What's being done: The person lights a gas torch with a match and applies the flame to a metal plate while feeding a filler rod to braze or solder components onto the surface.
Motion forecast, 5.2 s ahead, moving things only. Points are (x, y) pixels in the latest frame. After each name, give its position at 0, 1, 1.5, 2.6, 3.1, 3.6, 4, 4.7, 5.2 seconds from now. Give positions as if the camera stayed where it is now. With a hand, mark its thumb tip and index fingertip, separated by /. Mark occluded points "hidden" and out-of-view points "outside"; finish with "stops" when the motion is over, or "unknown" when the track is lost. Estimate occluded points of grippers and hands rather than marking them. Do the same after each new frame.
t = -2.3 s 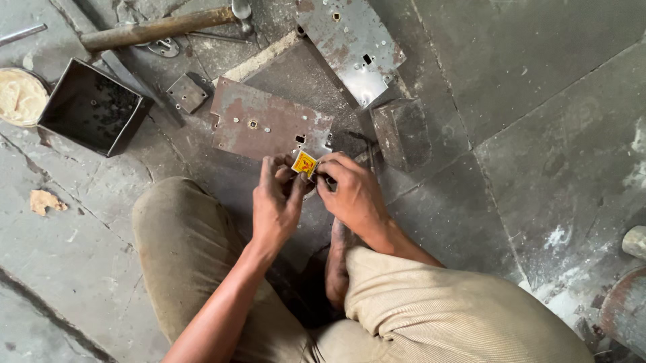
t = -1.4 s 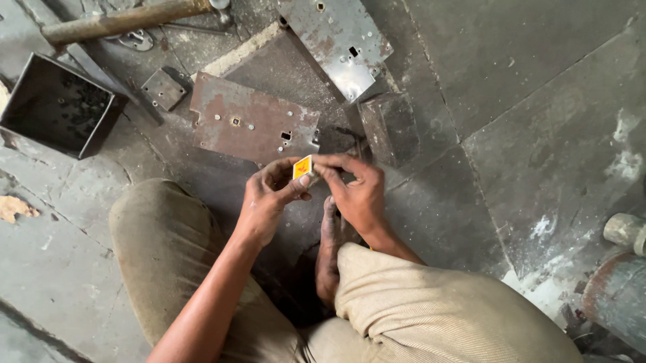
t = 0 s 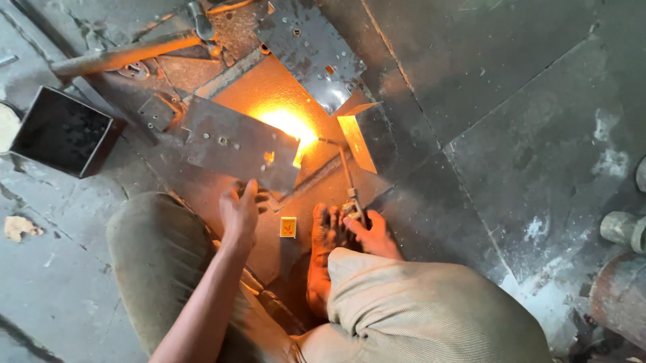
gas torch: (352, 194) (304, 273) outside outside (293, 221) (276, 177) (301, 166) (306, 175) (302, 176)
rusty metal plate with holes: (240, 145) hidden hidden hidden (275, 166) stops
left hand: (252, 183)/(256, 187) (317, 315)/(318, 308) (340, 361)/(335, 354) outside (340, 280)/(334, 262) (328, 232)/(319, 222) (282, 210)/(287, 213) (303, 188)/(311, 187) (299, 186)/(307, 185)
right hand: (350, 223)/(357, 225) (329, 291)/(318, 274) outside (466, 352)/(464, 357) (332, 247)/(333, 247) (285, 191)/(286, 206) (304, 193)/(305, 192) (312, 185)/(305, 188) (308, 186)/(302, 186)

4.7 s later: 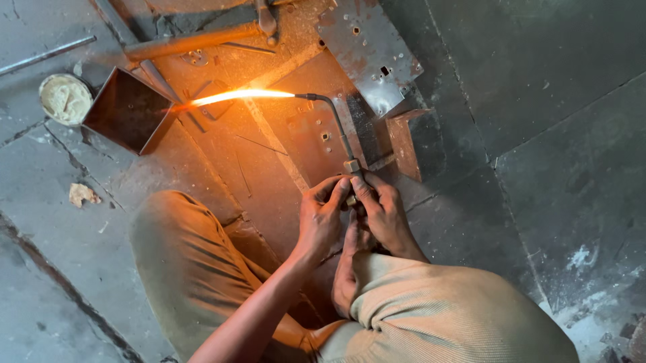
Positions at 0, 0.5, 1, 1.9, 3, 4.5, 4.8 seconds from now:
yellow matchbox: (293, 242) (293, 242) (293, 242) (293, 242) (293, 242) (337, 194) (324, 195)
gas torch: (352, 166) (343, 169) (339, 175) (377, 178) (398, 178) (375, 184) (375, 184)
short thin filler rod: (242, 173) (242, 173) (242, 173) (242, 173) (259, 168) (281, 185) (281, 185)
wooden matchstick: hidden hidden hidden hidden hidden (343, 198) (355, 190)
left hand: (345, 181)/(353, 181) (340, 177)/(348, 178) (342, 178)/(352, 178) (254, 181)/(247, 185) (260, 189)/(253, 181) (331, 208)/(315, 185) (325, 205)/(316, 192)
right hand: (356, 179)/(346, 181) (352, 180)/(343, 178) (351, 179)/(344, 181) (377, 194)/(375, 195) (396, 194)/(393, 196) (347, 205)/(344, 192) (365, 190)/(367, 184)

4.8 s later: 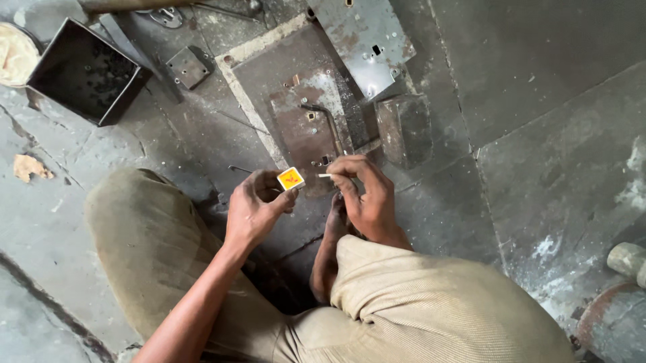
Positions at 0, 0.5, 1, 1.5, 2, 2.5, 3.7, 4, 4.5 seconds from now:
yellow matchbox: (291, 179) (278, 175) (269, 209) (260, 213) stops
gas torch: (339, 150) (339, 150) (339, 150) (352, 158) (418, 138) (421, 134) (391, 151) (371, 131) (351, 119)
short thin filler rod: (241, 168) (241, 168) (241, 168) (241, 168) (241, 168) (241, 168) hidden hidden (271, 18)
wooden matchstick: (324, 175) (312, 168) (327, 92) hidden hidden hidden hidden hidden hidden
left hand: (294, 192)/(285, 179) (280, 186)/(277, 175) (278, 205)/(269, 192) (321, 191)/(320, 189) (377, 165)/(377, 162) (371, 159)/(373, 160) (228, 172)/(235, 165) (220, 125)/(217, 128) (259, 52)/(260, 43)
right hand: (334, 176)/(335, 169) (333, 154)/(325, 156) (334, 91)/(338, 83) (352, 190)/(356, 194) (383, 179)/(377, 179) (385, 161)/(370, 161) (387, 178)/(389, 177) (376, 182)/(379, 174) (351, 186)/(359, 179)

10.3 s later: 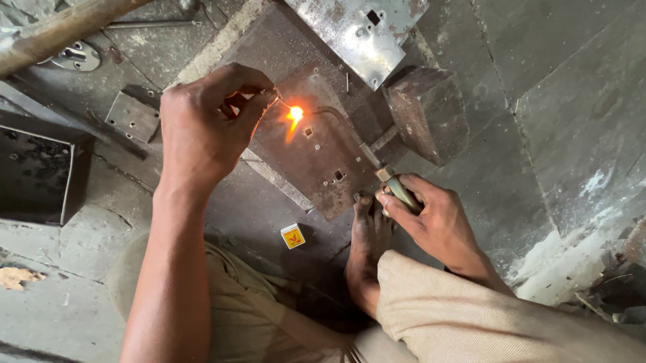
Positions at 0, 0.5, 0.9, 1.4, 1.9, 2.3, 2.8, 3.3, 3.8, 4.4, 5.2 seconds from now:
gas torch: (384, 173) (380, 171) (380, 171) (399, 176) (382, 176) (382, 176) (380, 175) (376, 178) (376, 181) (388, 177) (380, 175)
left hand: (267, 94)/(265, 83) (266, 93)/(265, 83) (266, 94)/(266, 87) (268, 104)/(262, 95) (274, 110)/(272, 103) (271, 114)/(272, 105) (272, 109)/(269, 101) (270, 112)/(270, 103) (272, 109)/(271, 103) (251, 91)/(245, 81) (255, 91)/(252, 82)
right hand: (383, 200)/(389, 183) (380, 197)/(385, 181) (380, 197)/(386, 182) (399, 204)/(401, 189) (384, 203)/(387, 189) (383, 203)/(389, 188) (381, 202)/(385, 187) (376, 205)/(382, 190) (376, 207)/(382, 192) (388, 202)/(390, 184) (380, 201)/(385, 187)

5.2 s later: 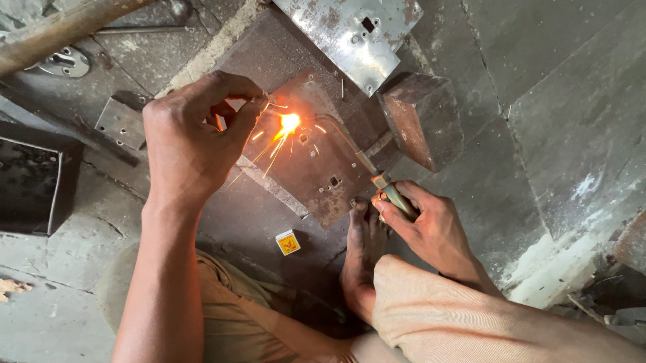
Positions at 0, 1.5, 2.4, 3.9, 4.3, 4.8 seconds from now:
gas torch: (381, 180) (396, 197) (386, 190) (412, 158) (432, 167) (422, 169)
short thin filler rod: (277, 105) (307, 131) (284, 95) (314, 116) (314, 116) hidden
left hand: (256, 99)/(253, 91) (299, 130)/(304, 119) (271, 92)/(268, 91) (188, 179)/(184, 169) (180, 168)/(177, 160) (206, 167)/(201, 150)
right hand: (381, 206)/(385, 193) (399, 225)/(402, 211) (389, 215)/(394, 197) (409, 189)/(412, 175) (422, 192)/(425, 184) (414, 196)/(420, 187)

